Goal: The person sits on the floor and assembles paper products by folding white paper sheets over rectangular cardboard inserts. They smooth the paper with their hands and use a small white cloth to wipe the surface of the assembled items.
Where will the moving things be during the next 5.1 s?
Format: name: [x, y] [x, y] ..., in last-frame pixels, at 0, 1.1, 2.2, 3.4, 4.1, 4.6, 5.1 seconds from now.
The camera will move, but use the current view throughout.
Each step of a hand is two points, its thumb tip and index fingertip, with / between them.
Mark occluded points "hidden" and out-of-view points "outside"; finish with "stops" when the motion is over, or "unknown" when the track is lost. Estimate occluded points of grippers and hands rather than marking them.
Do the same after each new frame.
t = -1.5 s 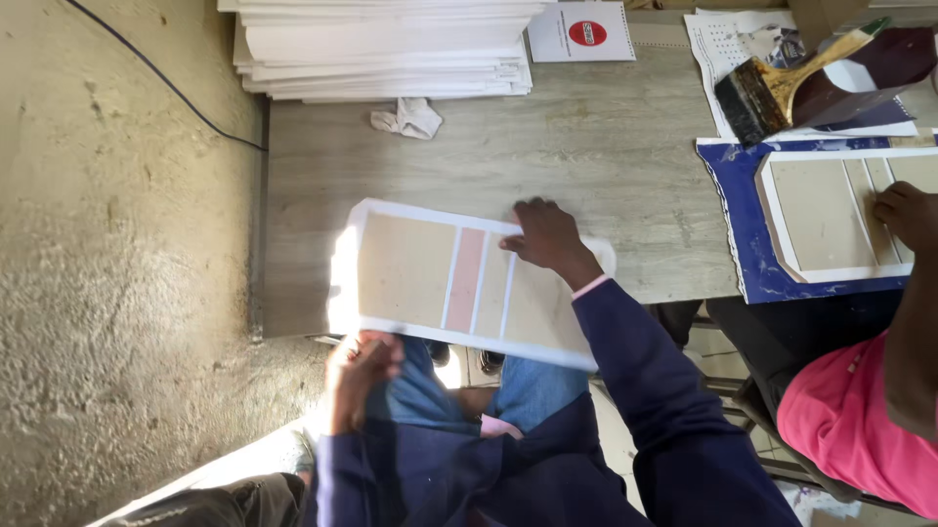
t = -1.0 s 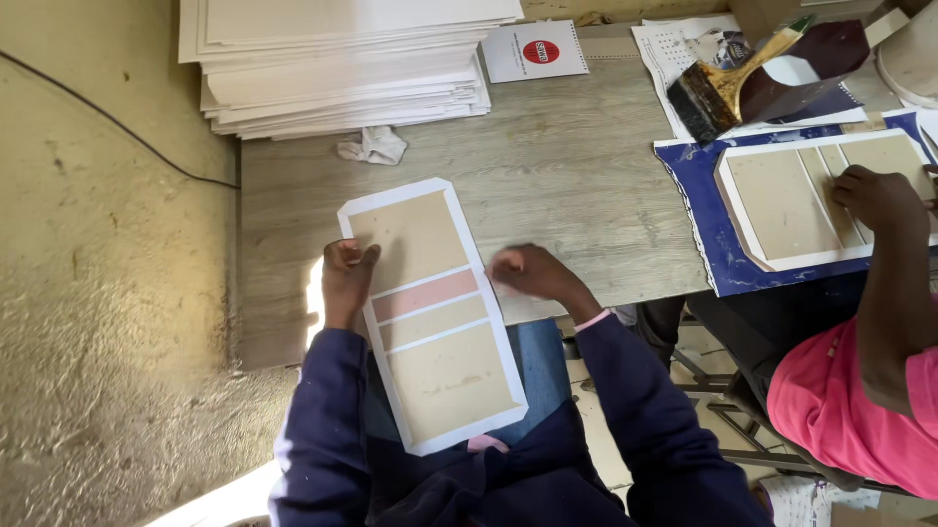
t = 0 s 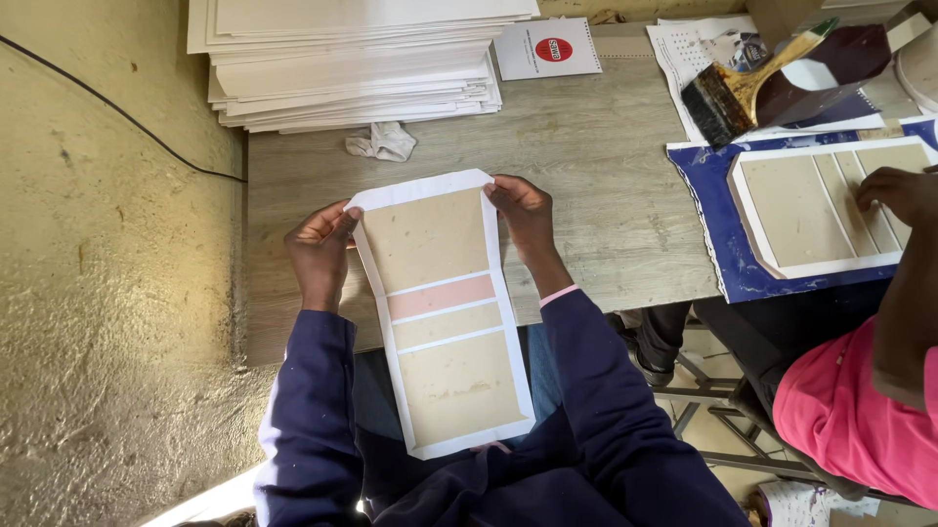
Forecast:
white paper-wrapped cardboard cover with pink strip: [443, 310] [443, 323] [448, 324] [446, 316] [443, 317] [345, 273] [433, 332]
left hand: [356, 209]/[349, 200] [358, 235]/[347, 220] [370, 225]/[372, 218] [390, 240]/[395, 215] [362, 242]/[369, 228] [299, 274]/[311, 257] [348, 228]/[360, 225]
right hand: [488, 187]/[490, 178] [494, 189]/[487, 202] [426, 232]/[432, 194] [399, 164]/[385, 137] [396, 390]/[380, 393] [459, 232]/[449, 221] [488, 216]/[481, 210]

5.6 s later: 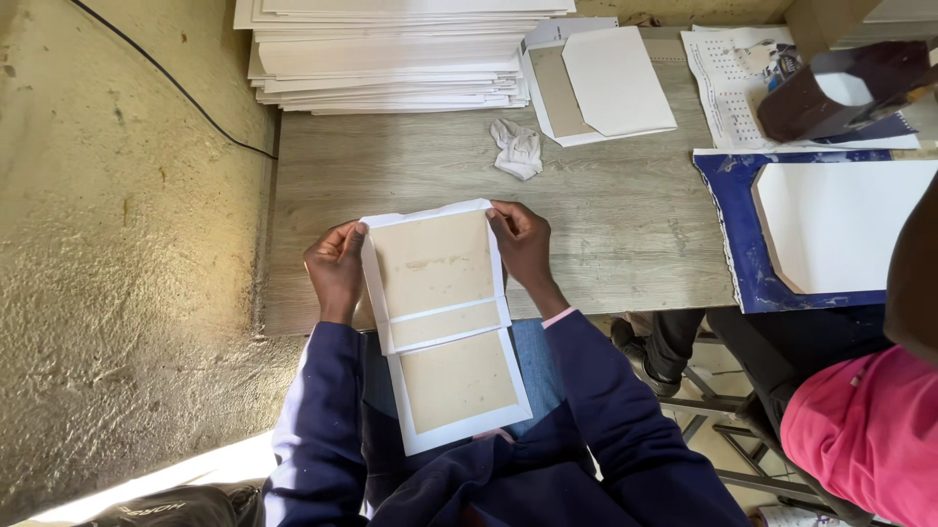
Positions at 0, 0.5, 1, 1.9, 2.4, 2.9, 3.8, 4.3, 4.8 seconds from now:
white paper-wrapped cardboard cover with pink strip: [444, 322] [441, 330] [443, 327] [456, 326] [458, 324] [461, 326] [459, 321] [509, 320] [438, 183]
small crumpled white cloth: [516, 149] [516, 149] [516, 149] [516, 149] [516, 149] [503, 146] [571, 209] [581, 216] [587, 221]
left hand: [361, 222]/[363, 219] [352, 243]/[355, 238] [348, 248]/[361, 241] [401, 242]/[408, 227] [417, 238]/[424, 220] [418, 242]/[431, 224] [378, 334]/[381, 341] [463, 303]/[455, 273] [482, 255]/[508, 250]
right hand: [490, 212]/[490, 204] [496, 211]/[489, 214] [500, 207]/[491, 208] [432, 248]/[440, 234] [439, 244]/[468, 224] [510, 163]/[506, 151] [572, 216]/[579, 213] [586, 230]/[587, 227] [598, 232]/[596, 228]

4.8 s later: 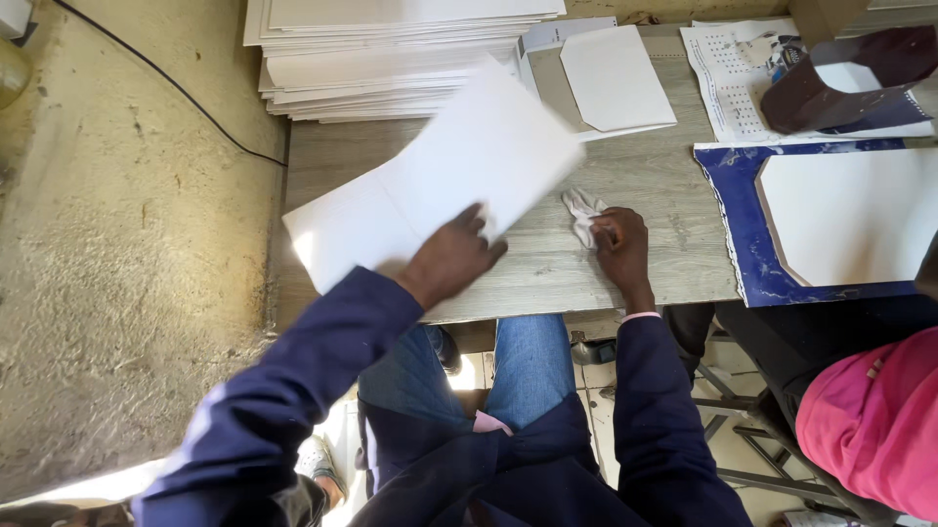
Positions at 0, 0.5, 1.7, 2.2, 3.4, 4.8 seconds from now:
white paper-wrapped cardboard cover with pink strip: [432, 183] [452, 232] [455, 240] [458, 245] [459, 251] [452, 245]
small crumpled white cloth: [583, 215] [493, 233] [452, 271] [437, 190] [521, 200] [547, 203]
left hand: [476, 251]/[502, 245] [453, 241]/[425, 209] [414, 228]/[401, 206] [406, 236]/[403, 212] stops
right hand: [594, 226]/[592, 222] [492, 253]/[492, 256] [443, 292]/[447, 293] [419, 200]/[433, 203] [505, 204]/[519, 201] [543, 207]/[549, 214]

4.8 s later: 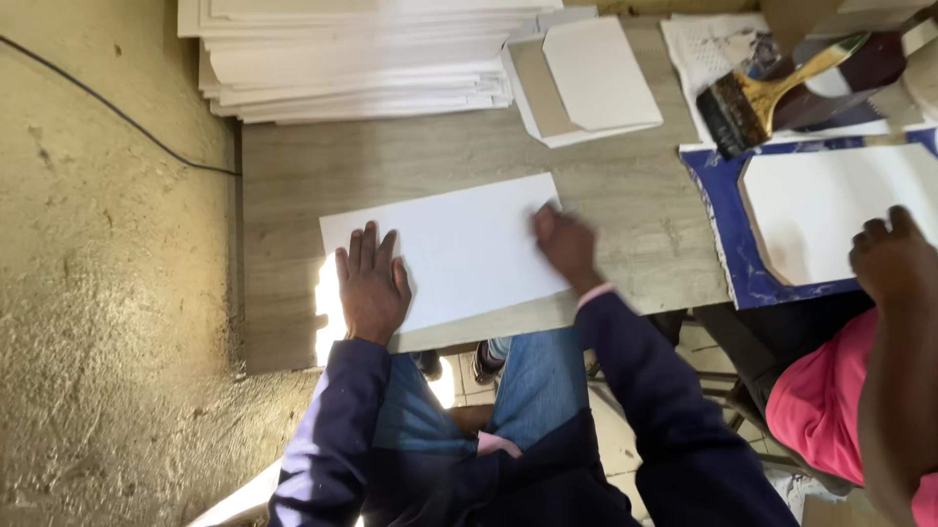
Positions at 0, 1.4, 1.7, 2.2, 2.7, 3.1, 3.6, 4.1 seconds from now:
white paper-wrapped cardboard cover with pink strip: [444, 263] [449, 262] [451, 263] [451, 264] [424, 242] [424, 241] [431, 250] [433, 244]
small crumpled white cloth: [545, 217] [500, 276] [462, 211] hidden hidden hidden hidden hidden
left hand: [400, 260]/[391, 232] [409, 263]/[391, 234] [412, 266]/[395, 235] [407, 263]/[394, 235] [468, 308]/[452, 281] [465, 283]/[457, 251] [469, 309]/[454, 261] [475, 299]/[453, 257]
right hand: [541, 220]/[545, 226] [487, 281]/[499, 288] [450, 215]/[458, 215] [436, 258]/[443, 261] [396, 224]/[394, 226] [341, 269]/[345, 264] [369, 220]/[372, 216] [357, 321]/[356, 301]

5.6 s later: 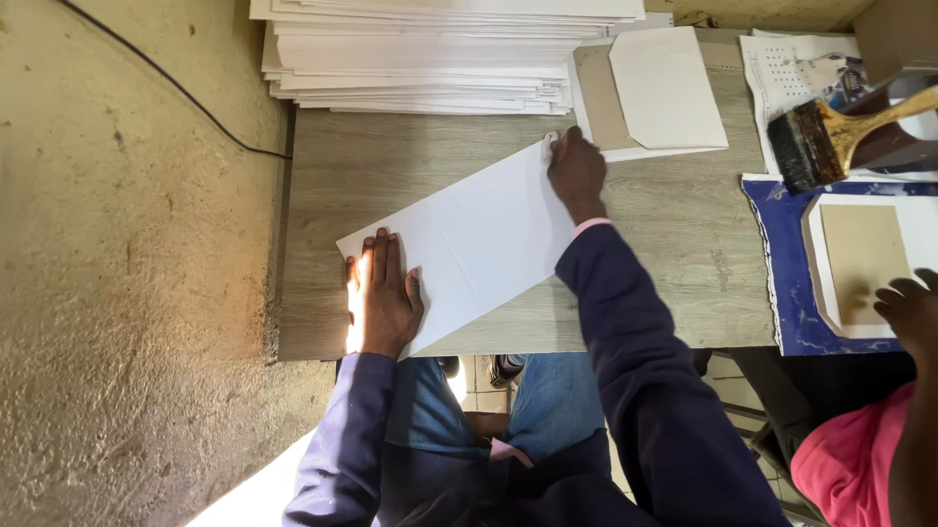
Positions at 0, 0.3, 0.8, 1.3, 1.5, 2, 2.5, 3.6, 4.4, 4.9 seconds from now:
white paper-wrapped cardboard cover with pink strip: [469, 246] [472, 248] [475, 252] [472, 275] [490, 301] outside outside outside stops
small crumpled white cloth: [554, 143] [428, 325] [614, 224] [315, 336] [317, 317] [370, 291] [369, 299] [379, 292] [444, 189] [444, 189]
white paper-wrapped cardboard cover with tan strips: [649, 92] [649, 92] [649, 92] [649, 92] [649, 92] [649, 92] [649, 92] [642, 102] [565, 371] [490, 370]
left hand: [417, 270]/[394, 238] [415, 267]/[394, 238] [425, 278]/[402, 245] [330, 315]/[317, 308] [314, 300]/[298, 288] [353, 310]/[366, 275] [364, 303]/[343, 287] [365, 286]/[354, 274] [495, 374]/[502, 367] [439, 363]/[446, 341]
right hand: [556, 142]/[568, 146] [413, 349]/[421, 349] [616, 219]/[626, 223] [442, 387]/[436, 330] [511, 376]/[486, 357] outside outside/[541, 33] [696, 108]/[710, 120] [649, 390]/[627, 365] [594, 330]/[538, 330]

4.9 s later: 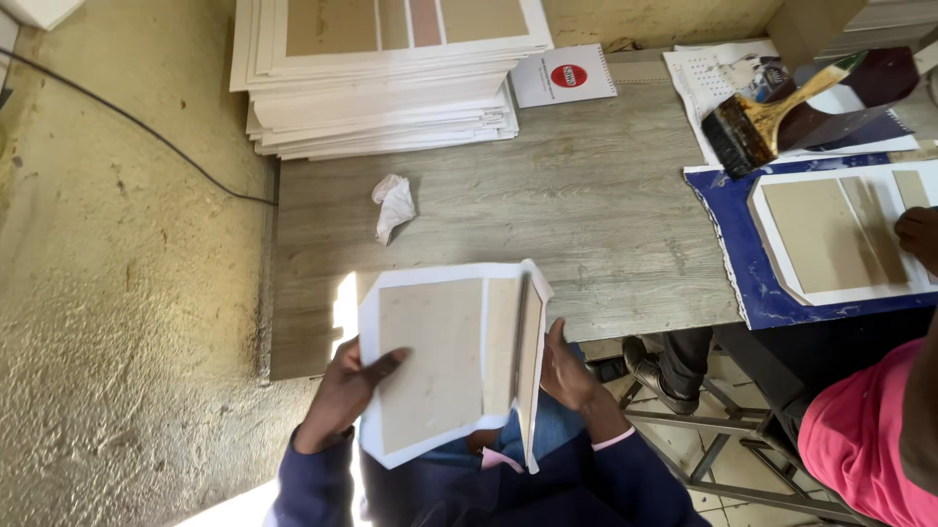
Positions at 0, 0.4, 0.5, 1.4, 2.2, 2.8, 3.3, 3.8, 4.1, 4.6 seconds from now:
small crumpled white cloth: [393, 206] [393, 206] [393, 206] [393, 206] [393, 206] [393, 206] [393, 206] [393, 206] [393, 206] [471, 202]
white paper-wrapped cardboard cover with tan strips: [462, 363] [466, 343] [459, 342] [456, 299] [448, 303] stops
left hand: [404, 351]/[413, 335] [365, 331]/[365, 336] [363, 328]/[351, 328] [363, 255]/[361, 246] [444, 278]/[431, 243] [418, 269]/[414, 244] [394, 274]/[396, 263] [393, 270]/[376, 242] [391, 270]/[373, 246] [376, 273]/[374, 263]
right hand: [558, 319]/[508, 326] [620, 262]/[549, 272] [633, 250]/[565, 259] [537, 231]/[536, 226] [449, 267]/[456, 257] [447, 269]/[453, 253] [457, 264]/[476, 254] [489, 271]/[506, 226] [491, 260]/[521, 245] [490, 234]/[499, 232]

